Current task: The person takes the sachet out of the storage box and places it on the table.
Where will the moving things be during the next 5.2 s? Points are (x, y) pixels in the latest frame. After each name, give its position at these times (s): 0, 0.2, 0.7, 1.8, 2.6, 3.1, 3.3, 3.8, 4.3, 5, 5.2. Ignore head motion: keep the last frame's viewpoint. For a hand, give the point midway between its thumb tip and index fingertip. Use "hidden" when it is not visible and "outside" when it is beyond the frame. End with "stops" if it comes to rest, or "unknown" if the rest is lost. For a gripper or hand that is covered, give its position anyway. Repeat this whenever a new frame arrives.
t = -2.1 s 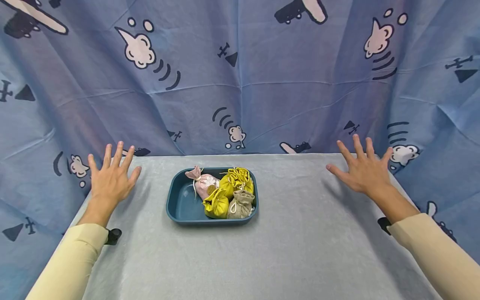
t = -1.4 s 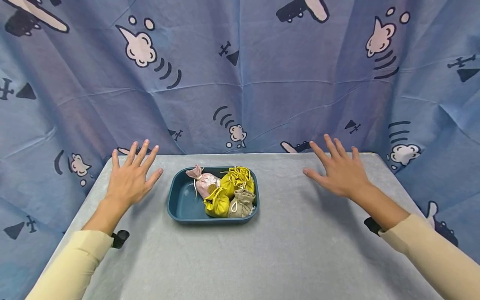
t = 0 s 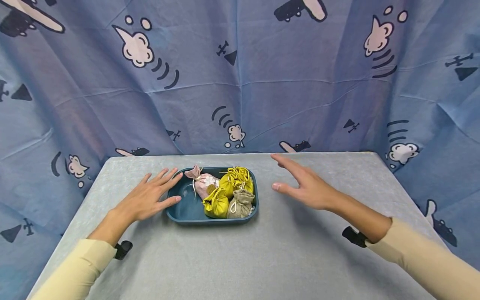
beige drawstring sachet: (241, 205) (241, 205) (241, 205) (241, 205) (237, 205) (238, 206) (238, 205) (239, 204) (240, 201) (255, 187) (268, 181)
right hand: (280, 169) (275, 175) (264, 185) (247, 198) (240, 201) (240, 200) (241, 198) (243, 195) (246, 189) (262, 174) (275, 168)

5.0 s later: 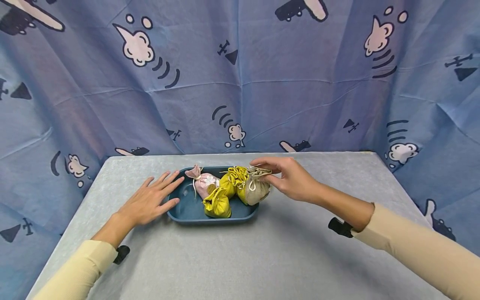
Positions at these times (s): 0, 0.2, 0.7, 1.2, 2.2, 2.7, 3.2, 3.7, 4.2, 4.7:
beige drawstring sachet: (257, 187) (270, 181) (299, 178) (310, 180) (314, 184) (314, 185) (310, 183) stops
right hand: (262, 173) (276, 167) (305, 165) (315, 168) (322, 173) (316, 172) (291, 165) (265, 171) (251, 177) (246, 176)

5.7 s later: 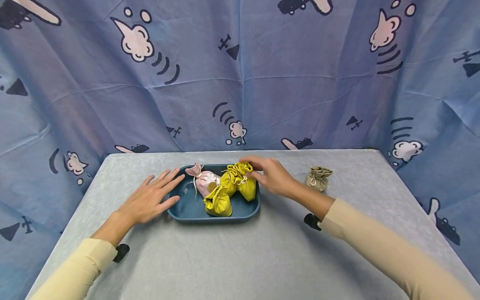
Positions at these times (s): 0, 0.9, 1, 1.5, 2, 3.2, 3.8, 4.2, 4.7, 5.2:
yellow drawstring sachet: (246, 182) (263, 165) (268, 164) (286, 170) (295, 178) (289, 178) stops
right hand: (251, 169) (270, 150) (275, 150) (293, 156) (302, 164) (286, 163) (262, 166) (247, 173) (238, 174) (235, 178)

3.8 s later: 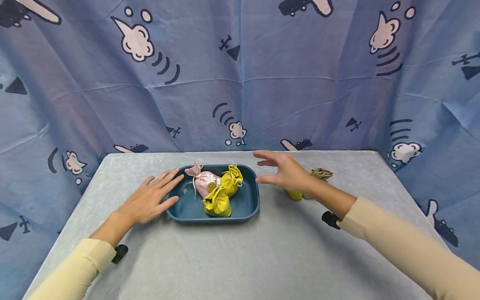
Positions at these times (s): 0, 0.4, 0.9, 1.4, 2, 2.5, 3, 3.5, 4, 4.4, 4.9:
yellow drawstring sachet: (231, 180) (231, 180) (231, 180) (229, 182) (231, 184) (231, 184) (235, 185) (244, 178) (255, 169) (264, 163) (275, 170)
right hand: (262, 167) (247, 173) (238, 175) (235, 178) (238, 180) (238, 178) (240, 174) (250, 166) (262, 156) (271, 150) (283, 157)

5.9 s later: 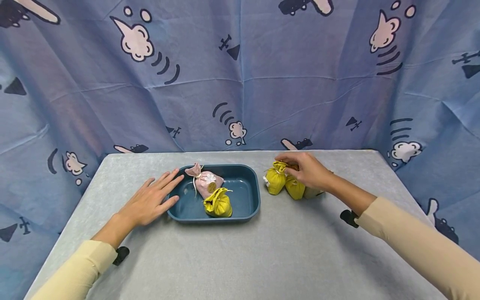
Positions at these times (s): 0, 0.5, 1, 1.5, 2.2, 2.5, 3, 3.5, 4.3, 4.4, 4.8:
yellow drawstring sachet: (217, 203) (217, 203) (217, 203) (217, 203) (214, 207) (213, 208) (215, 205) (233, 193) (264, 185) (267, 184) (277, 188)
right hand: (286, 165) (264, 168) (236, 186) (221, 197) (216, 207) (215, 208) (217, 202) (234, 188) (265, 178) (270, 178) (280, 181)

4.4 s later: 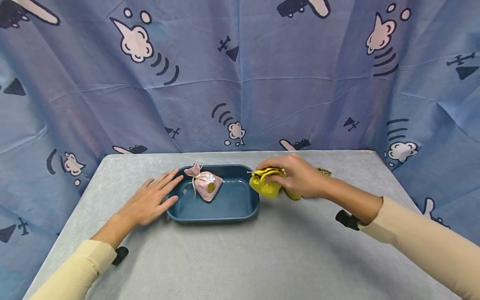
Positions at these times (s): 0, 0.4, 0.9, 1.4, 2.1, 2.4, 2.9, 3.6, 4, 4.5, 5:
yellow drawstring sachet: (266, 183) (275, 187) (279, 195) (279, 199) (277, 200) (273, 203) (273, 203) (273, 203) (273, 203) hidden hidden
right hand: (268, 178) (278, 180) (283, 187) (282, 191) (275, 189) (267, 184) (246, 173) (221, 170) (212, 170) (202, 173) (199, 174)

